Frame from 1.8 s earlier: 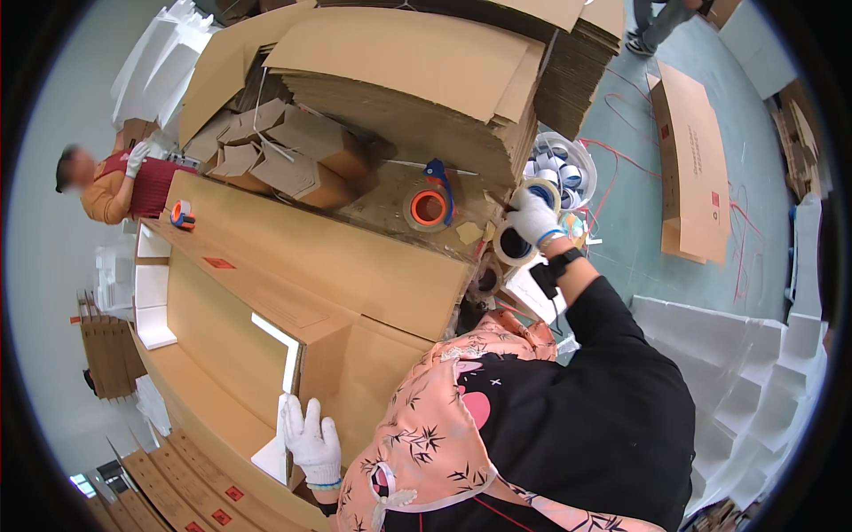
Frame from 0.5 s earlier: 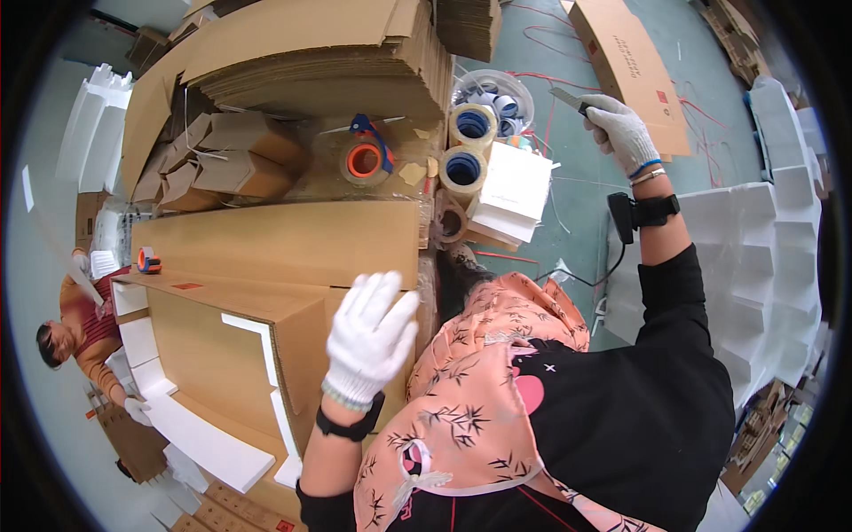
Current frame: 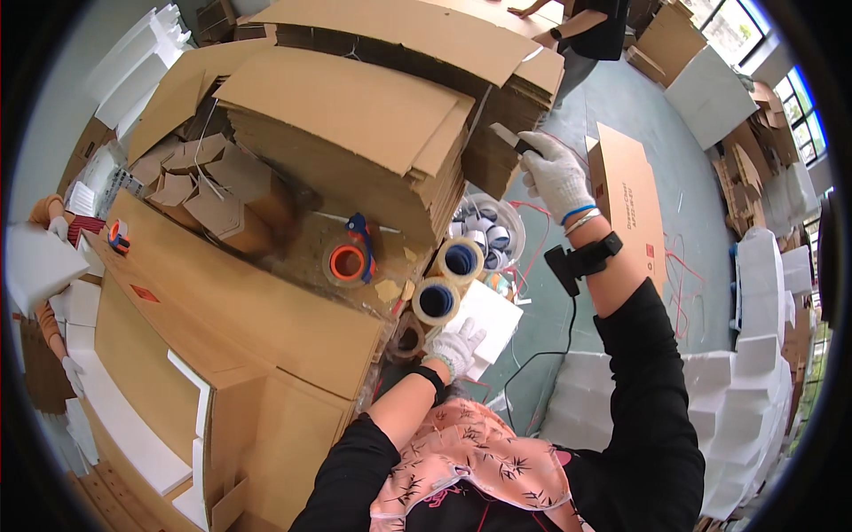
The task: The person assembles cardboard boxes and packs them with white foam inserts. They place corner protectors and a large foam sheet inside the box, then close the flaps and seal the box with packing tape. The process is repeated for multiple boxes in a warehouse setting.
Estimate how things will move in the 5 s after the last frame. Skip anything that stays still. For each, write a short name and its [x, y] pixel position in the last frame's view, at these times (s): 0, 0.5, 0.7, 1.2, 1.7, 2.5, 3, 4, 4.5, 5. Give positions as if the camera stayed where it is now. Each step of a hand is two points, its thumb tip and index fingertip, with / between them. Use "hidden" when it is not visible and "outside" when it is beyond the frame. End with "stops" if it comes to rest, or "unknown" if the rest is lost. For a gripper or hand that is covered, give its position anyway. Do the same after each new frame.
black-handled knife: [514, 140] [494, 127] [501, 130] [518, 139] [385, 309] [452, 368] [320, 257] [320, 257] [320, 257] hidden
creased cardboard insert strip: [406, 29] [406, 29] [406, 29] [406, 29] [406, 29] [406, 29] [406, 29] [368, 20] [388, 5] [111, 397]
left hand: [468, 358]/[480, 331] [455, 346]/[463, 336] [459, 347]/[465, 338] [464, 337]/[463, 330] [461, 374]/[456, 362] unknown
right hand: [527, 156]/[521, 139] [510, 120]/[504, 118] [507, 117]/[508, 108] [532, 132]/[518, 129] [384, 317]/[382, 325] [453, 451]/[450, 422] [530, 477]/[527, 457] [473, 95]/[491, 82] [497, 55]/[500, 42] [258, 312]/[267, 283]

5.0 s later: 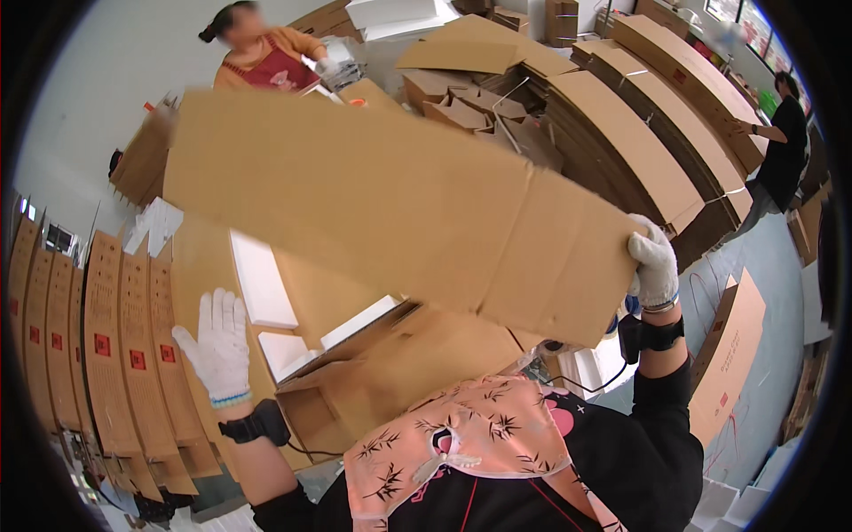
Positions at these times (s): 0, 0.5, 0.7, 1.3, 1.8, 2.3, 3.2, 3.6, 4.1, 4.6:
creased cardboard insert strip: [406, 206] [319, 284] [299, 287] [342, 325] [338, 326] [347, 322] [342, 335] stops
left hand: [177, 320]/[206, 290] [200, 360]/[205, 349] [221, 361]/[211, 353] [268, 345]/[262, 334] [304, 376]/[285, 346] [320, 387]/[300, 375] unknown
right hand: [633, 238]/[612, 229] [511, 260]/[489, 220] [435, 223]/[433, 200] [444, 232]/[434, 191] [428, 286]/[438, 274] [422, 288]/[423, 281] [384, 273]/[371, 249] [369, 503]/[341, 499] outside outside

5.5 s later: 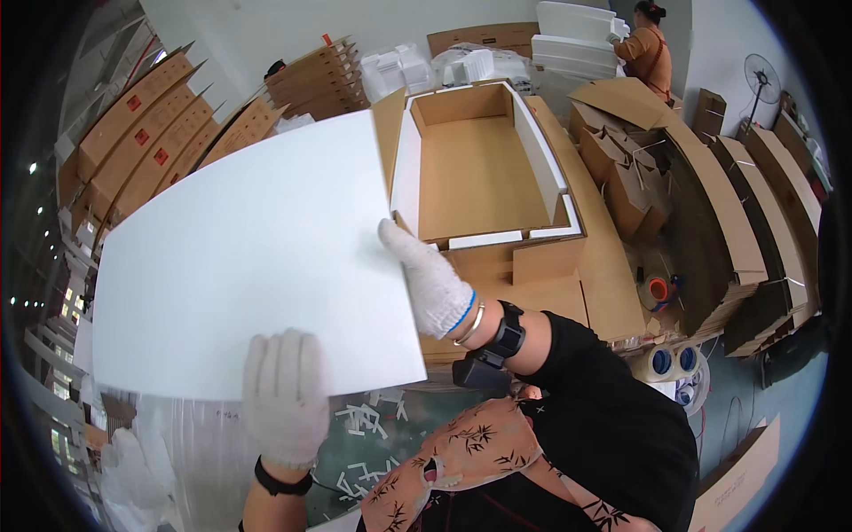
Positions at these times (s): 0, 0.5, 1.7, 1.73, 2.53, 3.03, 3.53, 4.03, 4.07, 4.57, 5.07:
large foam-lined cardboard box: [479, 180] [479, 180] [479, 180] [479, 180] [462, 189] [431, 189] [320, 174] [190, 138] stops
large white foam sheet: [253, 259] [517, 88] [470, 177] [471, 178] [467, 184] [467, 184] hidden hidden hidden hidden hidden
left hand: [311, 373]/[307, 344] [465, 237]/[464, 206] [379, 249]/[379, 234] [366, 257]/[366, 243] [314, 325]/[314, 319] [269, 209]/[262, 196] [133, 229]/[137, 203] [179, 297]/[165, 272] [189, 299]/[175, 275] [259, 278]/[251, 251] [399, 323]/[398, 301]
right hand: [381, 223]/[348, 226] [581, 151]/[583, 137] [462, 271]/[452, 272] [458, 272]/[453, 272] [542, 200]/[534, 176] [518, 205]/[521, 207] [348, 148]/[347, 146] [267, 298]/[270, 277] [288, 311]/[293, 292] [543, 304]/[554, 298] [637, 275]/[638, 274]

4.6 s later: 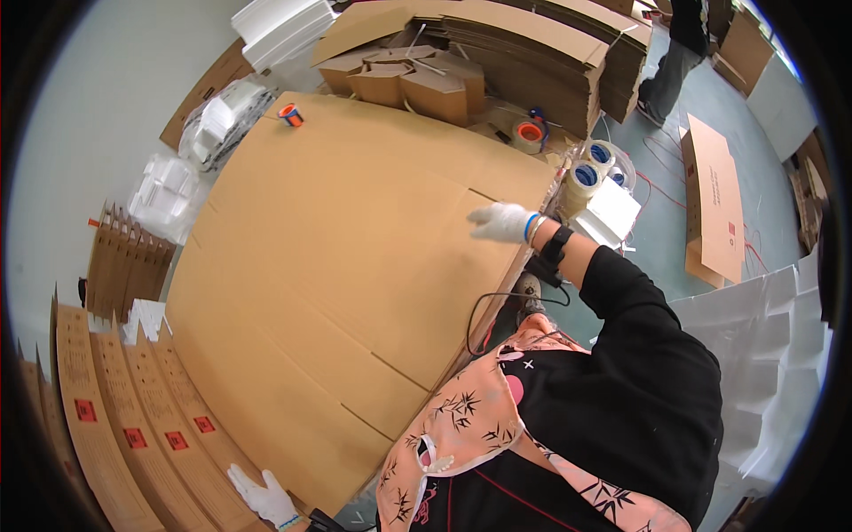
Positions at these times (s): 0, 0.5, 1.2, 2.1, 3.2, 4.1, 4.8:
black-handled knife: [498, 132] [497, 118] [495, 101] outside hidden [497, 7] outside
left hand: [263, 477]/[231, 466] [395, 376]/[370, 363] [413, 351]/[394, 347] [419, 287]/[397, 296] [420, 304]/[397, 318] stops
right hand: [474, 233]/[473, 220] [505, 139]/[504, 138] [499, 116]/[503, 113] outside [526, 3]/[528, 5] [510, 5]/[502, 5] outside

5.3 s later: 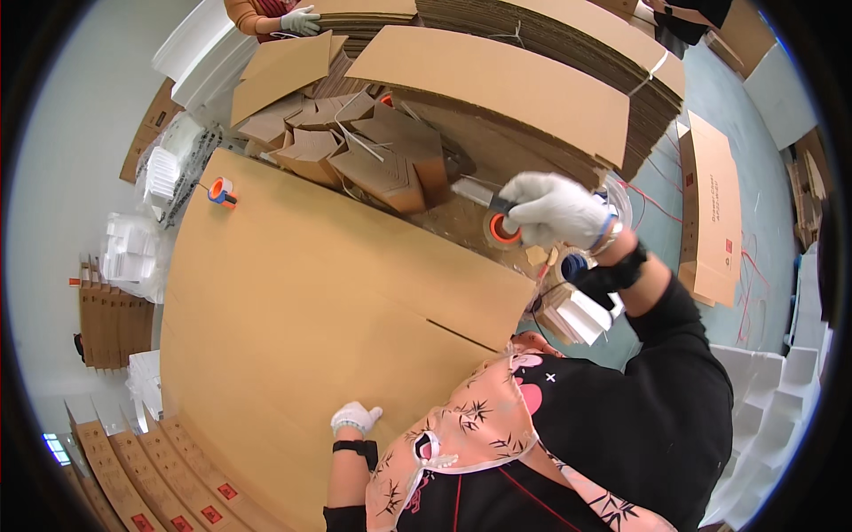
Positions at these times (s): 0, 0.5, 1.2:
black-handled knife: [487, 198] [461, 230] [461, 230]
left hand: [381, 411]/[359, 415] [373, 437]/[363, 435] [386, 470]/[368, 475]
right hand: [516, 212]/[503, 204] [484, 260]/[485, 244] [424, 411]/[407, 406]

